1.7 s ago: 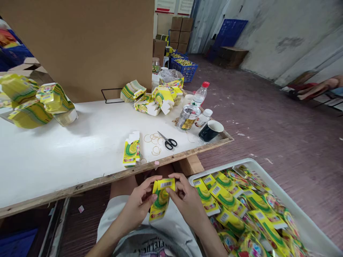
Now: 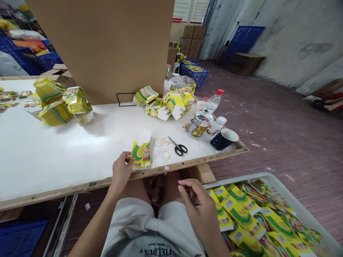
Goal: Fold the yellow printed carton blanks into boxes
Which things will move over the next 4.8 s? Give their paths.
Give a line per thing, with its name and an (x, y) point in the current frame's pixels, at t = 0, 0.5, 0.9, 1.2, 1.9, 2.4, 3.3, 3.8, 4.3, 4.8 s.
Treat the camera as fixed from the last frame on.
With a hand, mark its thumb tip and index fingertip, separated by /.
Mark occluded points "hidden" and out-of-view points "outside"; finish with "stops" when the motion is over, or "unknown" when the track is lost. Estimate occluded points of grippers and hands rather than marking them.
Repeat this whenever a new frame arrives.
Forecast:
yellow printed carton: (141, 151) (172, 180) (164, 193) (168, 191) (167, 194) (170, 190) (171, 207) (169, 204) (176, 196) hidden
left hand: (133, 157)/(133, 155) (165, 194)/(166, 194) (164, 189)/(171, 187) (164, 183)/(168, 181) (167, 189)/(168, 184) (164, 191)/(163, 175) (168, 200)/(170, 184) (168, 199)/(170, 182) (173, 202)/(176, 186) (144, 158)/(136, 146)
right hand: (182, 187)/(179, 185) (168, 186)/(170, 176) (177, 190)/(182, 175) (175, 190)/(178, 181) (173, 191)/(172, 187) (177, 192)/(179, 178) (179, 192)/(174, 180) (174, 193)/(171, 183) (184, 192)/(182, 189) (239, 197)/(241, 190)

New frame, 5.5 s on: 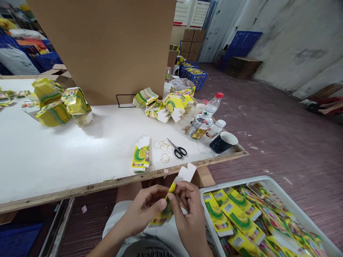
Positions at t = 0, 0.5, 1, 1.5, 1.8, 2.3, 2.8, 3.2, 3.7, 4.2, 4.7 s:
yellow printed carton: (170, 198) (167, 195) (169, 214) (172, 211) (172, 205) (180, 216) hidden hidden hidden hidden hidden
yellow printed carton: (141, 154) (141, 154) (141, 154) (141, 154) (141, 154) (141, 154) (144, 153) (161, 173) (181, 208) (185, 202) (190, 223)
left hand: (169, 201)/(174, 200) (167, 191)/(169, 184) (164, 213)/(167, 192) (170, 216)/(167, 182) (169, 206)/(172, 185) (178, 216)/(178, 190) (140, 162)/(136, 154) (150, 179)/(148, 176) (174, 211)/(180, 203) (177, 204)/(171, 180) (181, 220)/(181, 189)
right hand: (173, 193)/(175, 186) (174, 193)/(172, 195) (183, 203)/(179, 211) (183, 195)/(178, 184) (177, 197)/(175, 184) (188, 196)/(182, 190) (199, 199)/(200, 194) (175, 196)/(174, 179) (181, 205)/(180, 200) (191, 201)/(193, 186) (197, 202)/(192, 191)

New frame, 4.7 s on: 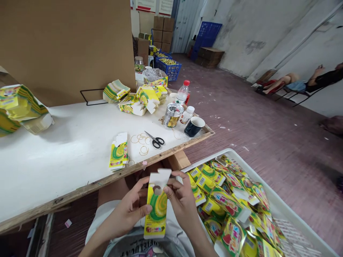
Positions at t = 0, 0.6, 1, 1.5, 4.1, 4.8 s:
yellow printed carton: (157, 205) (159, 201) (226, 182) hidden hidden hidden
white plastic crate of cartons: (238, 209) (238, 209) (238, 209) (238, 209) (269, 210) (246, 199)
left hand: (154, 204)/(154, 177) (156, 197)/(156, 177) (174, 202)/(169, 173) (169, 202)/(167, 182) outside (201, 214)/(205, 213)
right hand: (167, 184)/(164, 175) (159, 188)/(158, 176) (222, 176)/(225, 170) (214, 196)/(222, 185) (243, 248)/(227, 249) (240, 250)/(238, 250)

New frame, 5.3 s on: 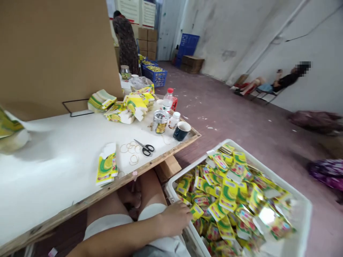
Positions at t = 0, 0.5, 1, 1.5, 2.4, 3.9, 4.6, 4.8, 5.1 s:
white plastic crate of cartons: (238, 203) (222, 192) (208, 207) stops
yellow printed carton: (107, 164) (106, 163) (137, 194) (142, 209) (148, 220) hidden hidden hidden hidden
yellow printed carton: hidden hidden (102, 167) (102, 167) (102, 167) (148, 200) (139, 208) (146, 203) (147, 229)
left hand: (189, 228)/(187, 225) (101, 170)/(96, 168) (126, 217)/(131, 214) (135, 206)/(145, 202) (143, 217)/(146, 198) (142, 221)/(147, 215) (136, 204)/(146, 206) (140, 208)/(137, 187) (144, 232)/(145, 211)

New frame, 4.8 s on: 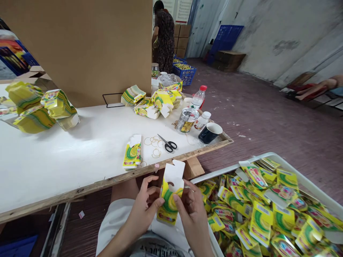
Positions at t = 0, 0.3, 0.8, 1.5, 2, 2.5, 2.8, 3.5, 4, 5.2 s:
yellow printed carton: (170, 195) (172, 218) (173, 211) (218, 196) hidden hidden hidden hidden hidden hidden
yellow printed carton: (132, 151) (132, 151) (132, 151) (133, 151) (167, 175) (165, 201) (171, 195) (173, 208) (175, 212) (239, 227)
yellow printed carton: hidden hidden hidden hidden (133, 152) (133, 152) (133, 152) (133, 152) (133, 152) (169, 206)
left hand: (166, 197)/(163, 178) (170, 220)/(170, 201) (170, 207)/(171, 190) (135, 160)/(128, 152) (157, 189)/(156, 192) (166, 196)/(172, 194) (166, 197)/(161, 176) (169, 204)/(170, 187) (175, 208)/(174, 188) (171, 211)/(179, 206)
right hand: (177, 195)/(180, 183) (182, 201)/(177, 209) (181, 199)/(177, 190) (208, 198)/(217, 188) (167, 194)/(172, 174) (176, 197)/(183, 183) (180, 196)/(184, 183) (183, 198)/(176, 191) (178, 196)/(177, 188) (175, 198)/(175, 195)

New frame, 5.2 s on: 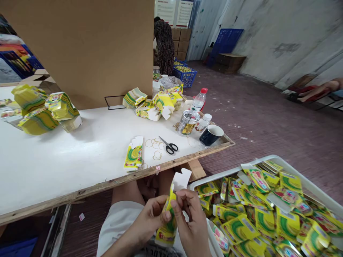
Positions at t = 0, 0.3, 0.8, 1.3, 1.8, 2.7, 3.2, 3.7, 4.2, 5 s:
yellow printed carton: (170, 208) (169, 204) (167, 199) (171, 194) (172, 217) (170, 216) (171, 218) hidden hidden hidden
yellow printed carton: (134, 153) (134, 153) (134, 153) (134, 153) (134, 153) (134, 153) (134, 153) (135, 153) (170, 187) (165, 200)
left hand: (172, 213)/(180, 209) (169, 200)/(173, 201) (168, 195)/(167, 197) (167, 200)/(161, 181) (174, 220)/(170, 211) (170, 210)/(177, 194) (175, 208)/(179, 198) (129, 161)/(128, 156) (162, 203)/(163, 209) (165, 192)/(170, 191)
right hand: (176, 201)/(176, 197) (177, 198)/(178, 187) (175, 199)/(177, 191) (180, 198)/(182, 187) (178, 206)/(176, 199) (175, 201)/(173, 192) (180, 201)/(175, 194) (189, 199)/(187, 192) (171, 198)/(174, 181) (172, 200)/(171, 196)

